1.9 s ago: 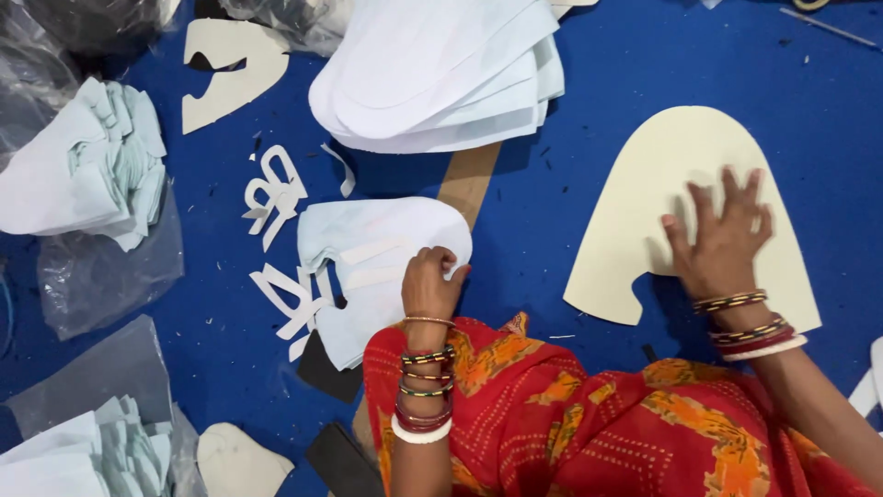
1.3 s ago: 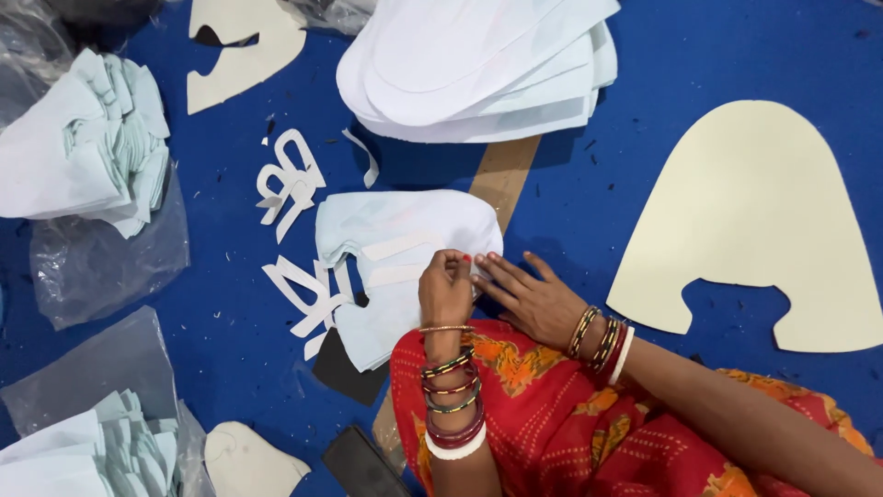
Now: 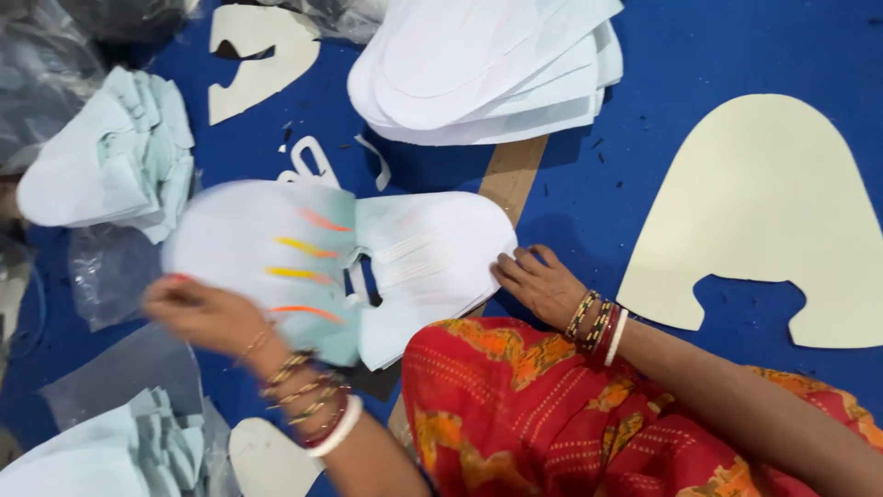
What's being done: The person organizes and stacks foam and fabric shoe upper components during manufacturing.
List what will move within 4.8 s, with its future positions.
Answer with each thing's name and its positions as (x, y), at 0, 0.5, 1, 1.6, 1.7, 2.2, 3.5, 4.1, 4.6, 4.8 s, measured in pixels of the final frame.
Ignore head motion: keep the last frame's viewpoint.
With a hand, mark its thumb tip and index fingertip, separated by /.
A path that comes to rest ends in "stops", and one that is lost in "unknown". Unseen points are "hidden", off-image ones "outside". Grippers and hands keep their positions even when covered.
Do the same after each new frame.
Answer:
white and mint fabric shoe upper with orange stripes: (269, 260) (255, 229) (770, 235) (770, 225) (773, 229) (757, 227) (742, 229) (750, 228) stops
left hand: (183, 274)/(188, 282) (274, 330)/(256, 314) (589, 215)/(644, 211) (629, 278)/(639, 264) (631, 272)/(639, 255) (667, 272)/(657, 252) (659, 262)/(647, 237) (666, 275)/(657, 229) (669, 280)/(658, 249) (669, 289)/(660, 248)
right hand: (521, 287)/(496, 266) (545, 312)/(557, 211) (879, 284)/(852, 251) (849, 288)/(859, 259) (858, 312)/(862, 284) (835, 267)/(860, 243) (792, 268)/(842, 240) (810, 324)/(814, 294) (801, 327)/(814, 302) (802, 333)/(844, 316)

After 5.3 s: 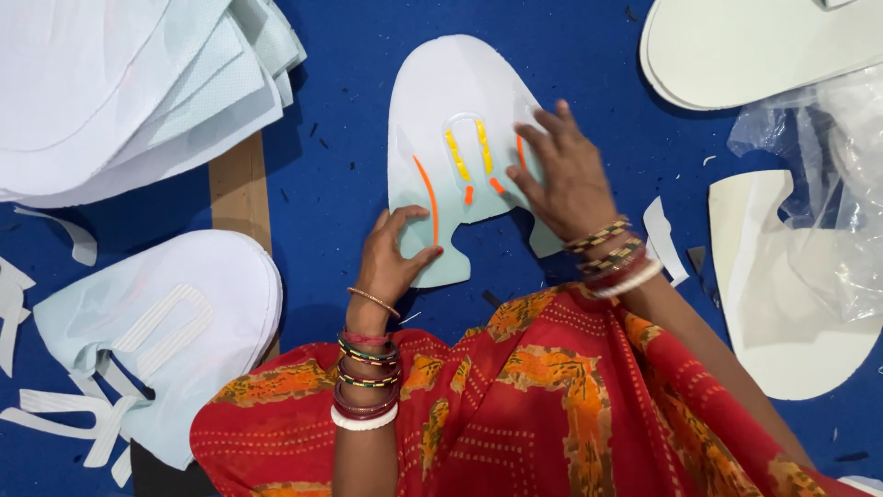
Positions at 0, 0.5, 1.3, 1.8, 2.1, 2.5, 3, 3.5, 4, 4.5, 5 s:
cream foam shoe upper piece: (740, 47) (740, 47) (740, 47) (740, 47) (740, 47) (740, 47) (740, 47) (740, 47) (750, 36) (744, 31) (812, 24)
left hand: (440, 251)/(423, 212) (440, 257)/(427, 223) (438, 235)/(415, 202) (486, 208)/(417, 151) (490, 211)/(412, 156) (432, 136)/(395, 88) (423, 141)/(393, 93) (491, 225)/(463, 168) (498, 246)/(502, 208) (482, 272)/(490, 256) (491, 274)/(496, 256)
right hand: (510, 174)/(522, 133) (490, 187)/(494, 134) (486, 187)/(489, 136) (439, 196)/(422, 144) (405, 93)/(389, 46) (419, 110)/(419, 55) (446, 157)/(456, 101) (632, 108)/(661, 71) (659, 113)/(662, 115) (644, 111)/(666, 107) (741, 65)/(743, 80)

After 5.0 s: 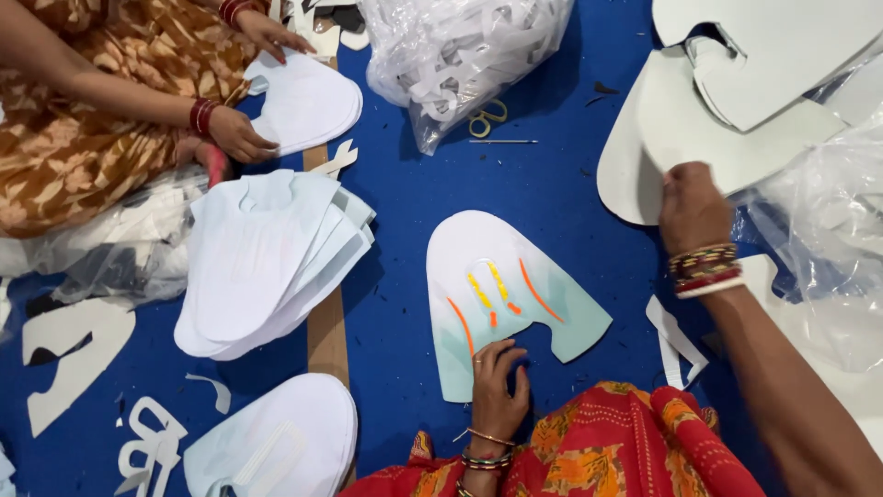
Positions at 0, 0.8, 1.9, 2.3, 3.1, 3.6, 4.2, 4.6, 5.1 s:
cream foam shoe upper piece: (711, 135) (482, 276) (498, 272) stops
white and mint fabric shoe upper with orange stripes: (276, 442) (276, 442) (276, 442) (264, 472) (264, 464) (258, 461) outside outside (462, 357)
left hand: (523, 369)/(523, 353) (438, 357)/(422, 339) (361, 420)/(350, 418) (358, 424)/(351, 430) (362, 425)/(353, 424) (255, 472)/(253, 477) outside outside (436, 375)/(445, 348)
right hand: (665, 174)/(676, 182) (543, 283)/(558, 252) (397, 417)/(386, 401) (396, 439)/(366, 417) (404, 436)/(369, 414) (406, 437)/(370, 416) (398, 424)/(368, 406) (393, 437)/(346, 332) (542, 360)/(526, 333)

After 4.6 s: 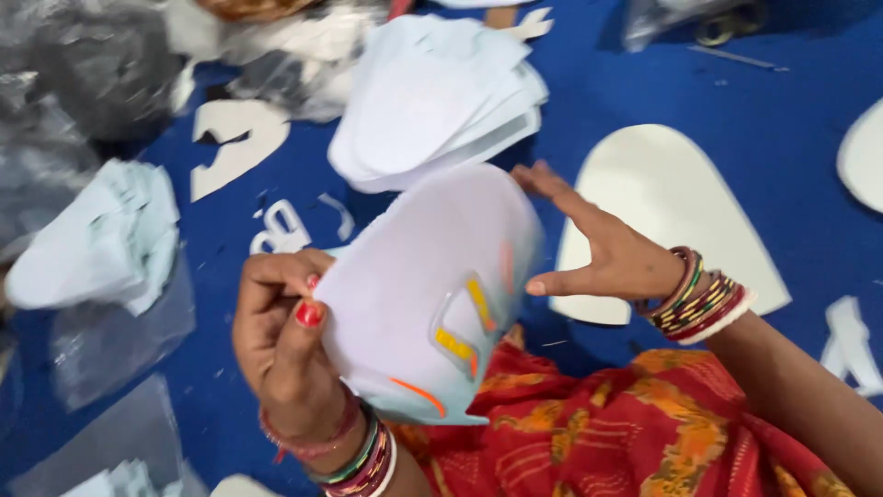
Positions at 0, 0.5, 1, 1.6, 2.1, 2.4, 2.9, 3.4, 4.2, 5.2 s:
white and mint fabric shoe upper with orange stripes: (430, 290) (655, 243) (648, 219) (645, 223) stops
left hand: (305, 305)/(308, 298) (550, 272)/(564, 254) (588, 250)/(583, 239) (609, 265)/(580, 231) (609, 266)/(579, 233) (607, 274)/(570, 214) (606, 281)/(592, 245) (606, 281)/(592, 250) (603, 282)/(590, 250) (591, 302)/(584, 283)
right hand: (536, 286)/(529, 174) (721, 281)/(703, 254) (711, 247)/(738, 213) (704, 249)/(731, 216) (705, 258)/(744, 211) (727, 291)/(751, 216) (731, 295)/(731, 253) (759, 329)/(768, 320) (762, 327)/(768, 321) (746, 335)/(768, 335)

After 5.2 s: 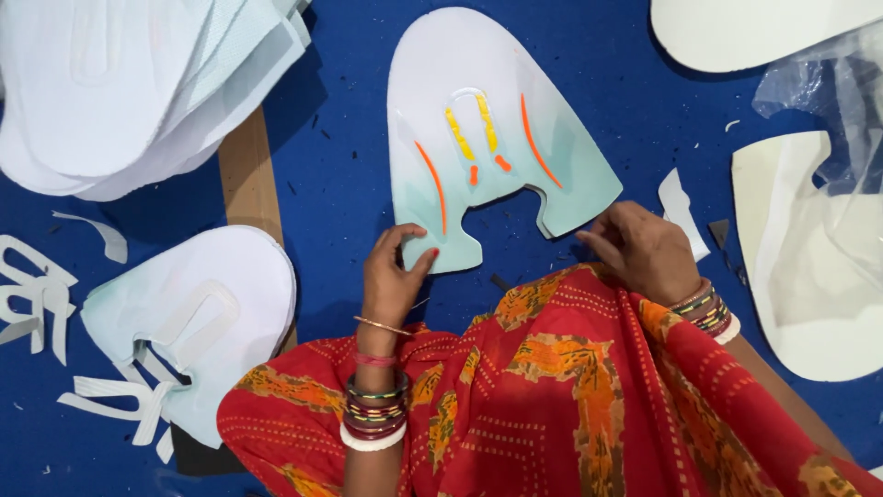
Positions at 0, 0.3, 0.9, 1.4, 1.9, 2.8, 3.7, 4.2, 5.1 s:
cream foam shoe upper piece: (745, 28) (745, 28) (745, 28) (745, 28) (745, 28) outside (509, 150) (503, 158) (501, 160)
left hand: (435, 252)/(422, 232) (445, 202)/(435, 178) (481, 174)/(414, 118) (488, 166)/(414, 117) (503, 169)/(408, 116) (530, 188)/(453, 119) (457, 215)/(412, 210) (439, 219)/(413, 219) (340, 302)/(319, 296)
right hand: (587, 237)/(606, 231) (528, 199)/(530, 154) (471, 186)/(473, 120) (405, 60)/(396, 3) (467, 115)/(472, 51) outside (490, 163)/(484, 111) (484, 150)/(487, 94) (443, 165)/(445, 110)

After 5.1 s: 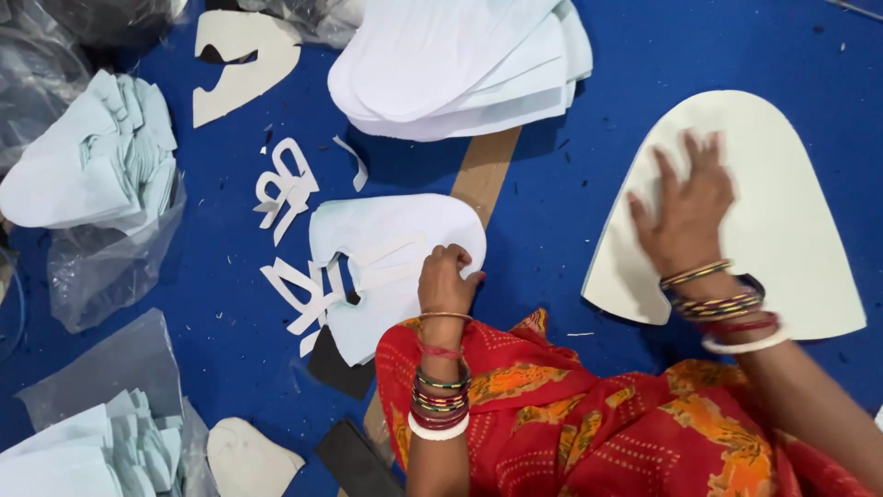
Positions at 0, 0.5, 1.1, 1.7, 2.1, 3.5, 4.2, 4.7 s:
white and mint fabric shoe upper with orange stripes: (389, 262) (389, 261) (392, 264) (283, 269) (111, 269) (724, 207) (695, 215) (694, 218)
left hand: (480, 276)/(467, 263) (462, 263)/(461, 265) (456, 265)/(456, 266) (212, 286)/(212, 289) outside (609, 251)/(609, 225) (623, 258)/(603, 226) (621, 259)/(604, 230)
right hand: (633, 198)/(661, 152) (499, 306)/(476, 276) (504, 298)/(469, 273) (512, 298)/(479, 271) (511, 308)/(478, 276) (814, 244)/(837, 210) (768, 248)/(792, 227) (761, 253)/(787, 229)

